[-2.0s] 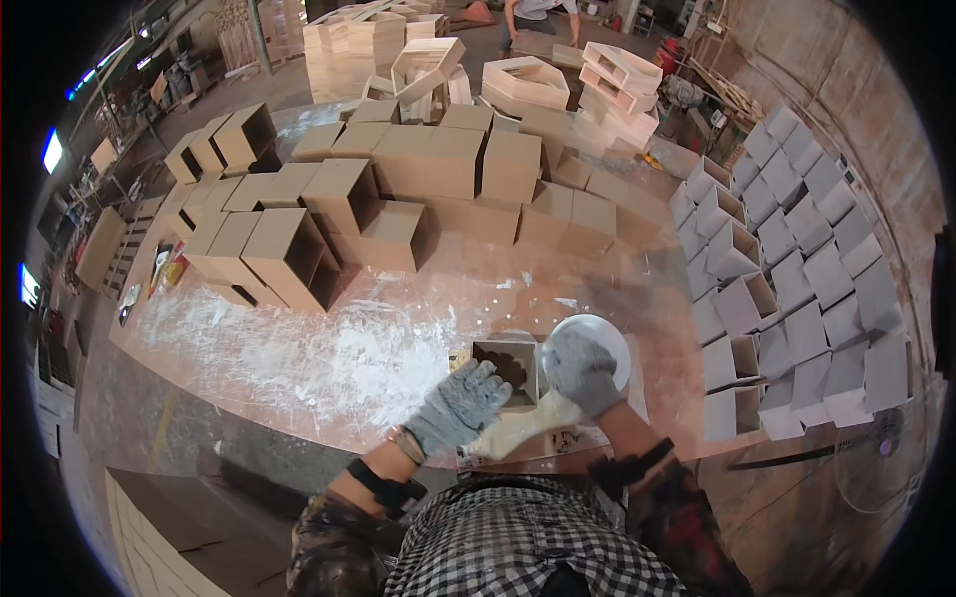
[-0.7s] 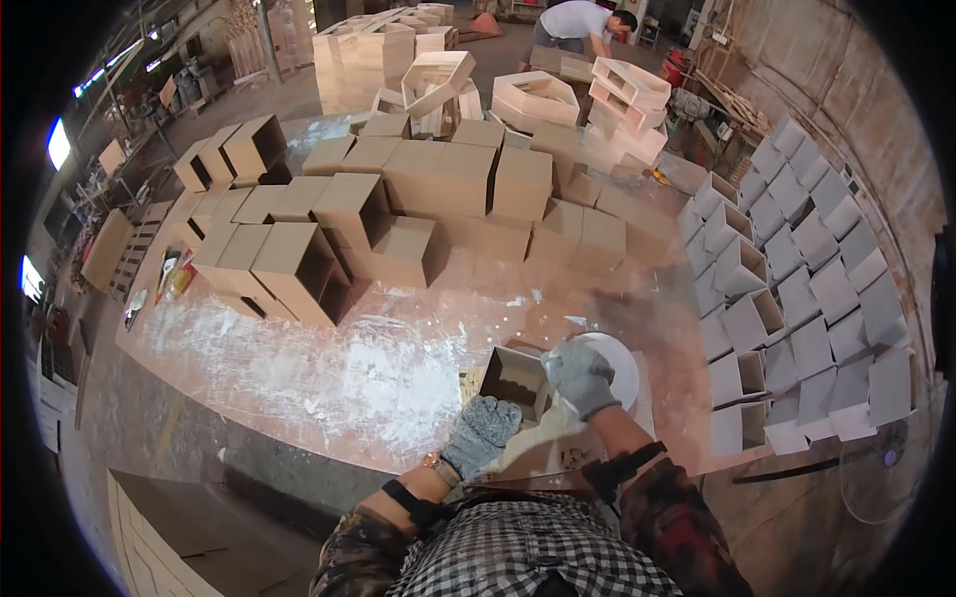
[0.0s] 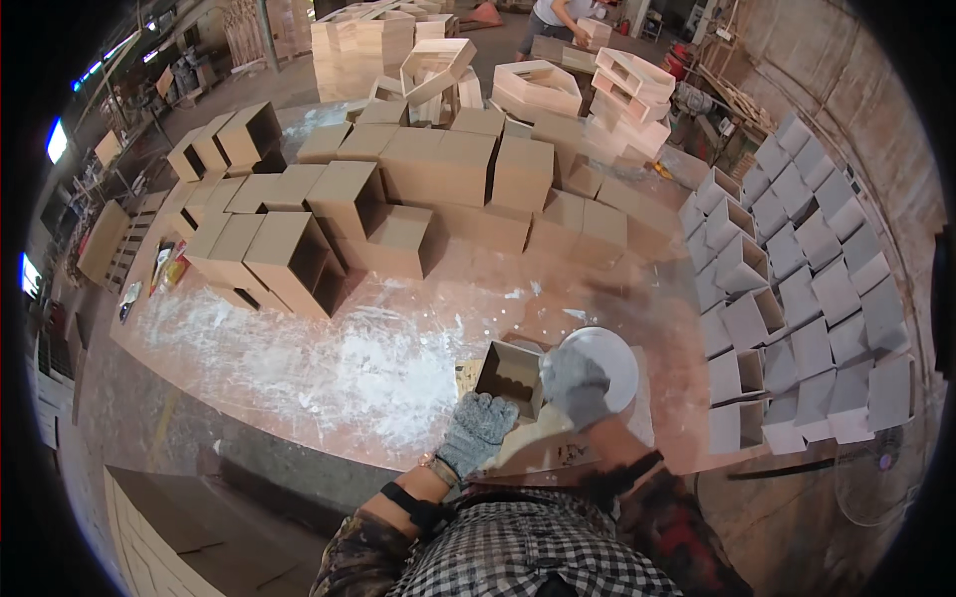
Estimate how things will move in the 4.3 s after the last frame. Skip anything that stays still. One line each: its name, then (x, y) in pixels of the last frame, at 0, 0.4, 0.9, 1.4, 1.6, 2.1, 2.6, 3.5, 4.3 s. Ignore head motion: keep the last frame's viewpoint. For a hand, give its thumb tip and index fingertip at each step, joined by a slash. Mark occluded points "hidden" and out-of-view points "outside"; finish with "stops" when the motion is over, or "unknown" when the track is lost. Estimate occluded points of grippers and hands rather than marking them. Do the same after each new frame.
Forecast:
small brown open box: (509, 382) (505, 381) (508, 381) (510, 381) (506, 380) (506, 379) (491, 382) stops
small flat putty scraper: hidden hidden (519, 428) (532, 437) (546, 358) (528, 437) hidden hidden hidden
left hand: (504, 426)/(509, 411) (500, 424)/(502, 411) (500, 428)/(505, 413) (502, 427)/(507, 412) (500, 424)/(502, 411) (500, 423)/(505, 410) (516, 399)/(510, 387) (475, 428)/(479, 417) (484, 428)/(483, 420)
right hand: (544, 370)/(552, 370) (543, 386)/(547, 381) (531, 437)/(533, 431) (530, 447)/(536, 442) (548, 368)/(554, 366) (539, 453)/(533, 439) (553, 428)/(552, 402) (506, 417)/(511, 408) (563, 360)/(571, 360)

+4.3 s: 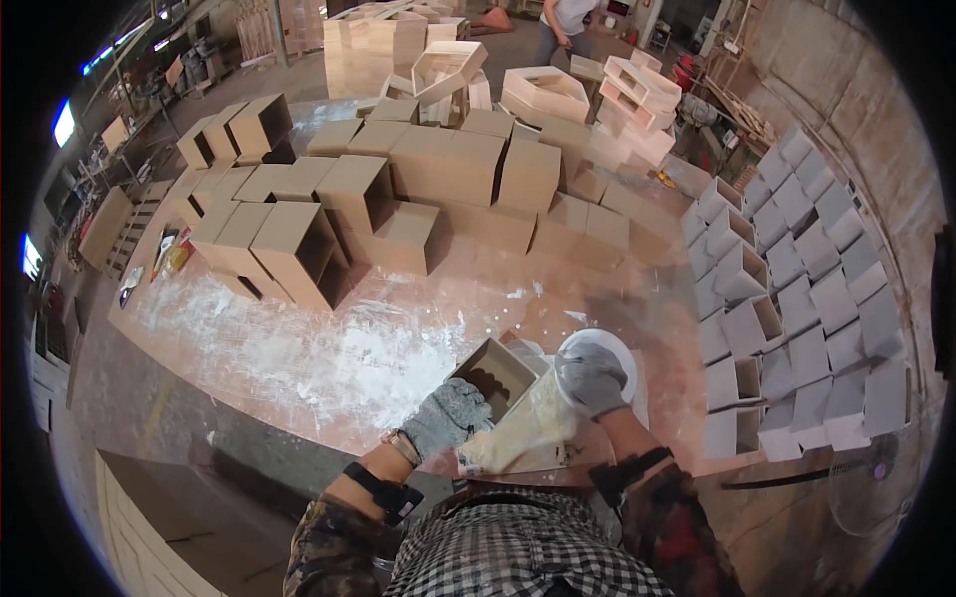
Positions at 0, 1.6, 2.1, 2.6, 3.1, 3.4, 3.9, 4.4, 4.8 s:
small brown open box: (491, 382) (491, 377) (487, 380) (503, 407) (495, 399) (498, 394) (503, 402) (492, 410) (482, 417)
left hand: (483, 424)/(482, 416) (482, 419)/(485, 405) (491, 424)/(490, 401) (492, 441)/(503, 420) (485, 432)/(493, 412) (490, 421)/(496, 413) (495, 425)/(500, 419) (479, 421)/(481, 420) (474, 425)/(477, 421)
right hand: (564, 360)/(572, 361) (563, 430)/(561, 418) (614, 428)/(600, 413) (599, 421)/(584, 406) (601, 427)/(588, 410) (621, 419)/(607, 404) (651, 404)/(637, 391) (649, 405)/(633, 397) (635, 400)/(625, 394)

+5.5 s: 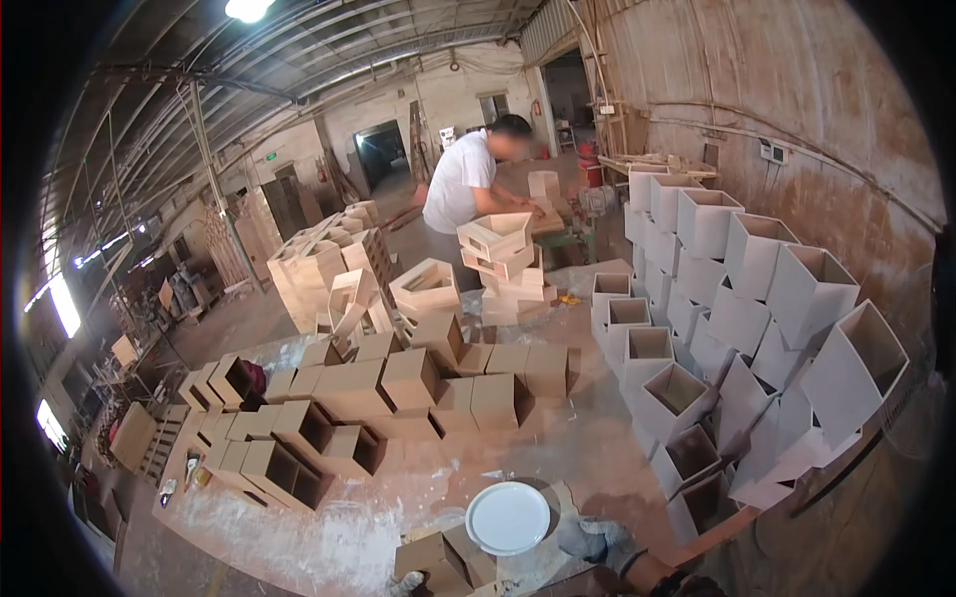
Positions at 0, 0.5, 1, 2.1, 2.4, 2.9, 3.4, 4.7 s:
small flat putty scraper: hidden hidden hidden (544, 514) (544, 510) (552, 522) (561, 534) (446, 572)
left hand: (415, 577)/(426, 575) (418, 580)/(429, 578) (437, 586)/(437, 578) (444, 591)/(443, 582) (445, 591)/(442, 580) (447, 592)/(444, 582) (441, 586)/(439, 579) (439, 596)/(439, 593)
right hand: (583, 522)/(570, 524) (585, 523)/(568, 525) (581, 526)/(574, 525) (548, 517)/(554, 511) (553, 511)/(553, 508) (569, 535)/(571, 530) (562, 539)/(564, 532) (462, 574)/(462, 568)

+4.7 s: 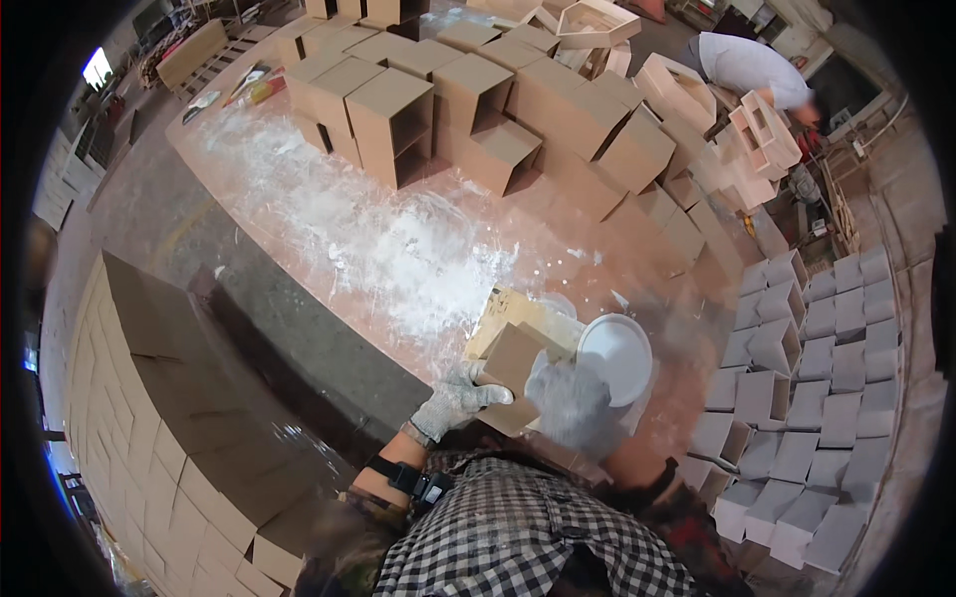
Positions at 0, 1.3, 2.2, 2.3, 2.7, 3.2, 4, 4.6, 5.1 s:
small brown open box: (512, 376) (506, 378) (527, 381) (510, 389) (515, 382) (530, 378) stops
small flat putty scraper: (538, 373) (510, 378) (526, 307) (501, 352) (512, 338) (624, 390) (626, 394) (630, 397) (565, 397)
right hand: (557, 390)/(558, 381) (519, 373)/(518, 370) (518, 324)/(522, 322) (505, 354)/(515, 351) (523, 341)/(528, 340) (621, 389)/(623, 386) (627, 398)/(628, 394) (627, 402)/(629, 399) (574, 420)/(571, 408)

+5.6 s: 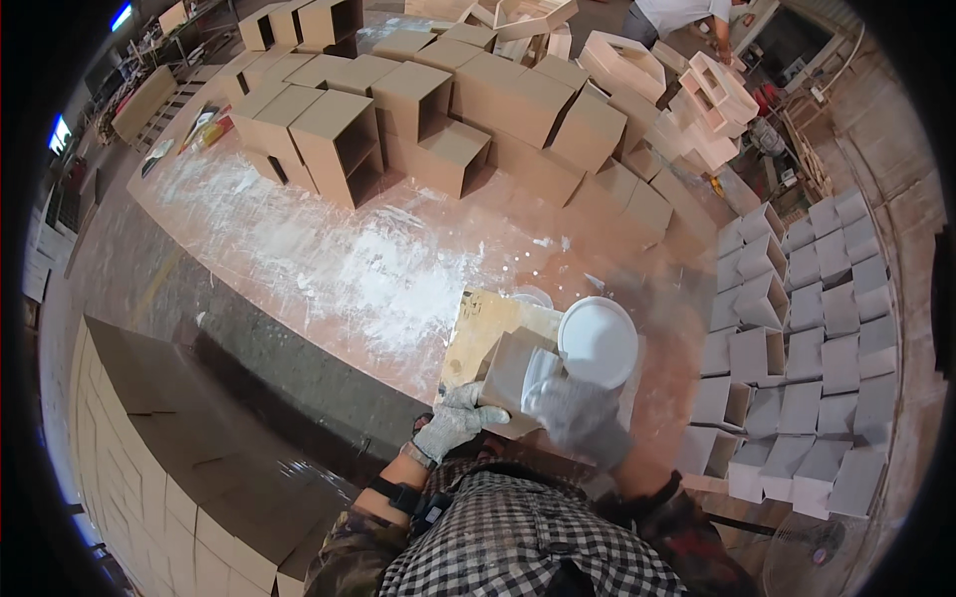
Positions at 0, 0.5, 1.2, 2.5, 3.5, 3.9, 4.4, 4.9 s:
small flat putty scraper: (536, 379) (541, 376) (502, 347) (551, 342) (531, 345) (572, 348) (542, 330) (514, 314)
right hand: (547, 407)/(539, 394) (557, 371)/(558, 364) (511, 361)/(514, 357) (550, 360)/(545, 351) (530, 366)/(535, 359) (570, 357)/(569, 339) (502, 365)/(508, 356) (516, 328)/(519, 323)

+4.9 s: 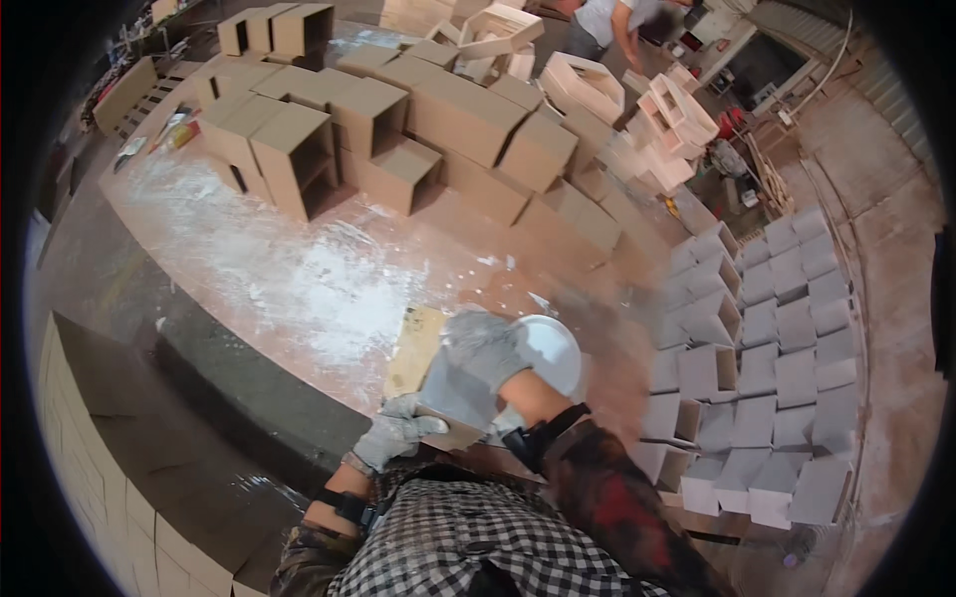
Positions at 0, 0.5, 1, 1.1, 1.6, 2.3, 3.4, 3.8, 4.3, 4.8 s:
small brown open box: (456, 397) (454, 396) (457, 393) (446, 395) (459, 379) (445, 374) (444, 365) (442, 364) (438, 365) (456, 365)
small flat putty scraper: (450, 331) (443, 341) (471, 350) (481, 356) (533, 389) (508, 389) (461, 372) (448, 402) (438, 375) (441, 313)
left hand: (443, 429)/(445, 419) (441, 428)/(442, 416) (444, 419)/(439, 415) (437, 418)/(431, 414) (448, 404)/(442, 401) (433, 354)/(441, 352) (434, 405)/(436, 392) (435, 404)/(434, 395) (438, 405)/(433, 391) (443, 406)/(440, 384)
right hand: (451, 346)/(455, 340) (454, 356)/(449, 345) (482, 365)/(479, 357) (472, 387)/(468, 379) (537, 395)/(539, 383) (510, 403)/(511, 378) (475, 378)/(476, 373) (454, 401)/(458, 395) (450, 372)/(450, 364) (443, 329)/(445, 322)

